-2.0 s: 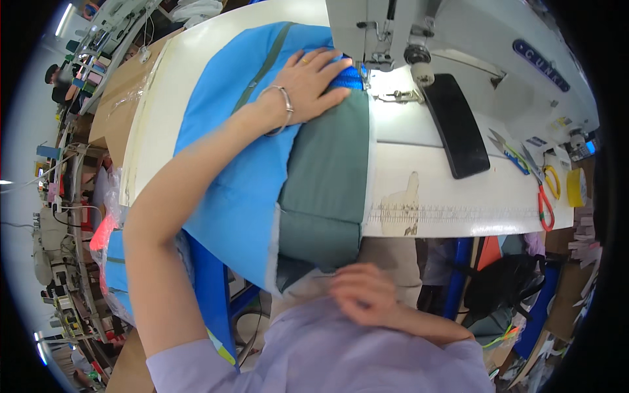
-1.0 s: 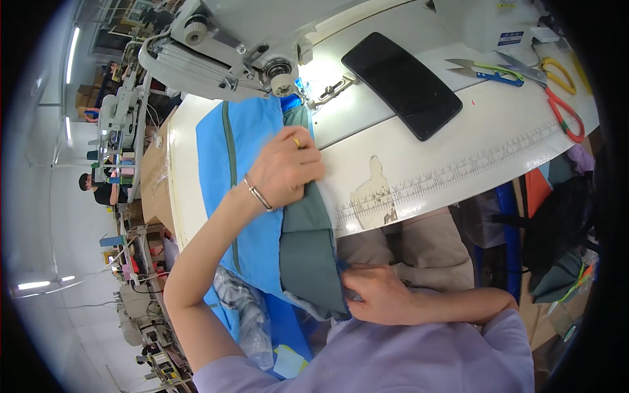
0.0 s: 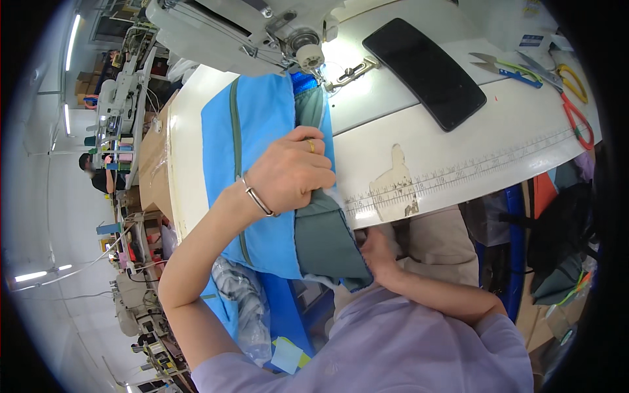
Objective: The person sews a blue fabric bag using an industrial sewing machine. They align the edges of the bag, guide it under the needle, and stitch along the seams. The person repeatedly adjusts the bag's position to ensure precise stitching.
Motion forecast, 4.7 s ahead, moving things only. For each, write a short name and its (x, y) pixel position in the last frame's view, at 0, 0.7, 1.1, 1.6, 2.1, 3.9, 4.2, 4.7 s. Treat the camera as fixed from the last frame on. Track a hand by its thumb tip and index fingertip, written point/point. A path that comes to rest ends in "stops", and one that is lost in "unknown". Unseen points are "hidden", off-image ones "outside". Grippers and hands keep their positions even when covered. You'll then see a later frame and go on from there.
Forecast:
blue and green fabric bag: (283, 187) (287, 198) (286, 191) (282, 178) (284, 174) (284, 187) (259, 214) (270, 189)
left hand: (305, 182)/(314, 185) (336, 176)/(349, 157) (331, 170)/(334, 139) (310, 141)/(319, 115) (326, 150)/(348, 117) (361, 243)/(366, 246) (254, 294)/(255, 281) (297, 96)/(288, 109)
right hand: (343, 246)/(345, 230) (363, 292)/(374, 288) (394, 264)/(389, 257) (371, 151)/(351, 135) (385, 193)/(367, 183) (366, 161)/(353, 159) (366, 165)/(351, 163) (365, 177)/(363, 169)

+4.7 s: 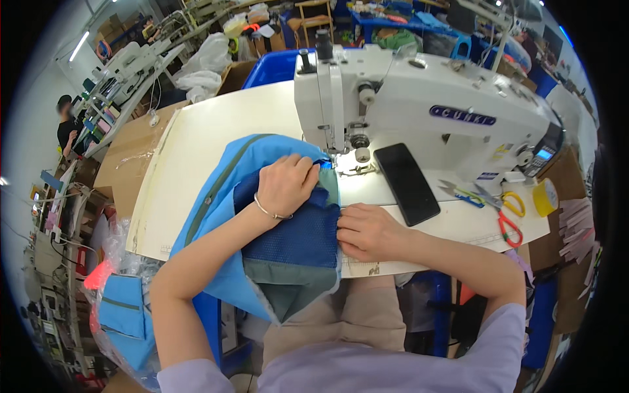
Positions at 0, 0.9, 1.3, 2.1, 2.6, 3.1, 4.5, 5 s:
blue and green fabric bag: (263, 228) (273, 216) (273, 213) (268, 214) (263, 217) (269, 219) (279, 214) (274, 215)
left hand: (316, 168)/(304, 173) (315, 194)/(335, 179) (327, 188)/(334, 179) (325, 180)/(328, 172) (333, 190)/(338, 191) (336, 198)/(341, 196) (321, 177)/(327, 171) (314, 185)/(328, 176)
right hand: (342, 244)/(344, 238) (347, 261)/(348, 252) (349, 262)/(347, 251) (359, 227)/(354, 219) (335, 204)/(344, 195) (344, 204)/(348, 190) (342, 246)/(345, 223) (347, 228)/(347, 222)

